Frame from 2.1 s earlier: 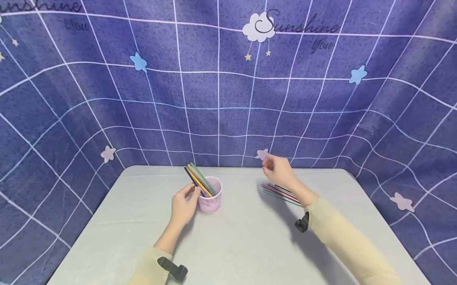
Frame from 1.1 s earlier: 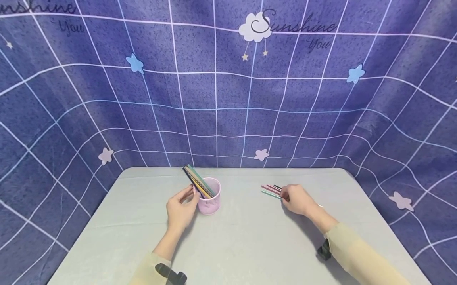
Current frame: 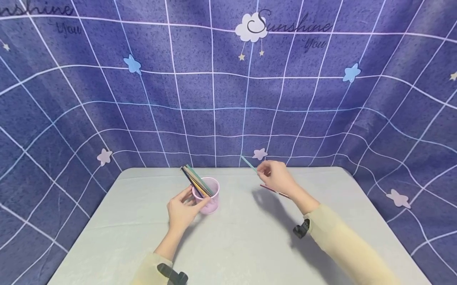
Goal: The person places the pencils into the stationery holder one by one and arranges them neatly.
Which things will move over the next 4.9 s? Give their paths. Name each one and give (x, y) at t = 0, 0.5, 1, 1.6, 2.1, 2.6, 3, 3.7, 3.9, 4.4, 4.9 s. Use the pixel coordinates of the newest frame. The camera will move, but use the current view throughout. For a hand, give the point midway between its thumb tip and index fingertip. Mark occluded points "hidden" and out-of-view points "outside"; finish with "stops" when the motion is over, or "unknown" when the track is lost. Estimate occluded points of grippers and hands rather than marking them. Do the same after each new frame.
teal pencil: (257, 171) (235, 156) (219, 151) (211, 165) (209, 166) (205, 174) (202, 177) (200, 180) (200, 180) (200, 180) hidden
right hand: (253, 172) (231, 156) (215, 153) (207, 165) (205, 165) (201, 174) (199, 177) (198, 180) (199, 180) (217, 175) (251, 173)

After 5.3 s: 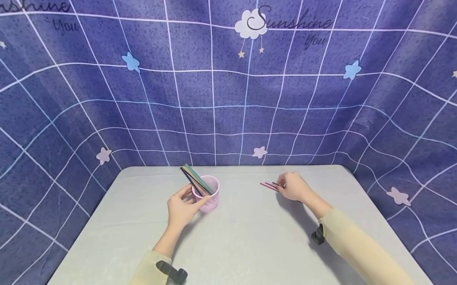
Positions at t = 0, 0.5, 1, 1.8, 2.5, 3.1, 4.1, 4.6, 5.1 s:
red pencil: (276, 190) (281, 193) (273, 176) (238, 155) (214, 162) (206, 172) (202, 176) stops
right hand: (274, 186) (279, 195) (268, 177) (234, 159) (211, 166) (203, 175) (199, 179) (200, 178) (214, 161)

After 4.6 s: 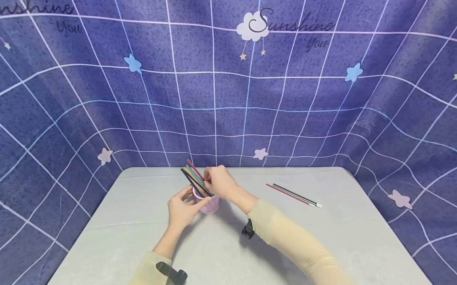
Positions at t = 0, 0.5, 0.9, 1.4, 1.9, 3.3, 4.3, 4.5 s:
right hand: (201, 179) (215, 163) (242, 154) (265, 157) (281, 165) (282, 194) (282, 197) (281, 193)

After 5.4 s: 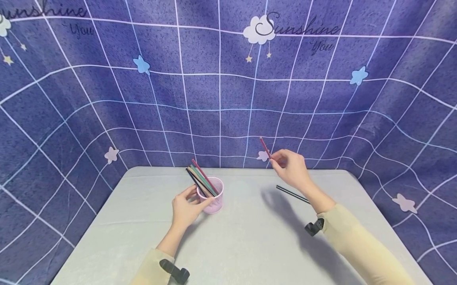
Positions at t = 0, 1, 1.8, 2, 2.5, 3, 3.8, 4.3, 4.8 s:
red pencil: (272, 159) (220, 161) (206, 178) (205, 179) (204, 182) stops
right hand: (267, 160) (215, 164) (204, 182) (202, 184) (203, 186) (217, 165) (269, 161) (285, 172) (290, 186)

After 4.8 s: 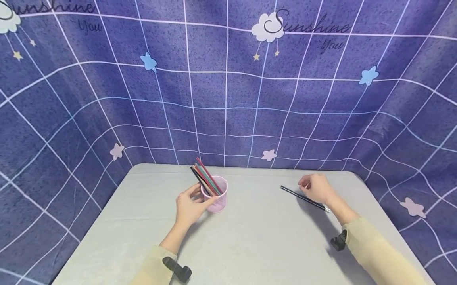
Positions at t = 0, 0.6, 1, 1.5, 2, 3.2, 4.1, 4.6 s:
dark green striped pencil: (303, 199) (303, 199) (300, 198) (298, 199) (289, 183) (224, 165) (211, 177) (209, 178)
right hand: (295, 186) (296, 196) (298, 198) (297, 201) (286, 183) (220, 167) (208, 181) (206, 182)

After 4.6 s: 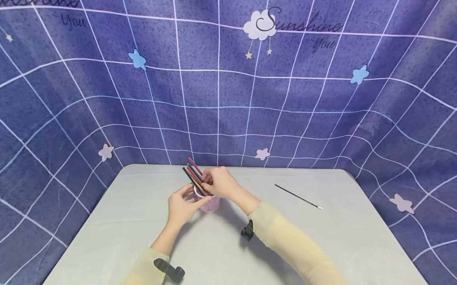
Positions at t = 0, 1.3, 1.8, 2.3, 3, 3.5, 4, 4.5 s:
black pencil with white eraser: (298, 196) (298, 196) (298, 196) (298, 196) (294, 196) (289, 178) (271, 171) (243, 155)
right hand: (198, 183) (278, 165) (291, 181) (289, 193) (288, 193) (282, 174) (264, 166) (239, 154)

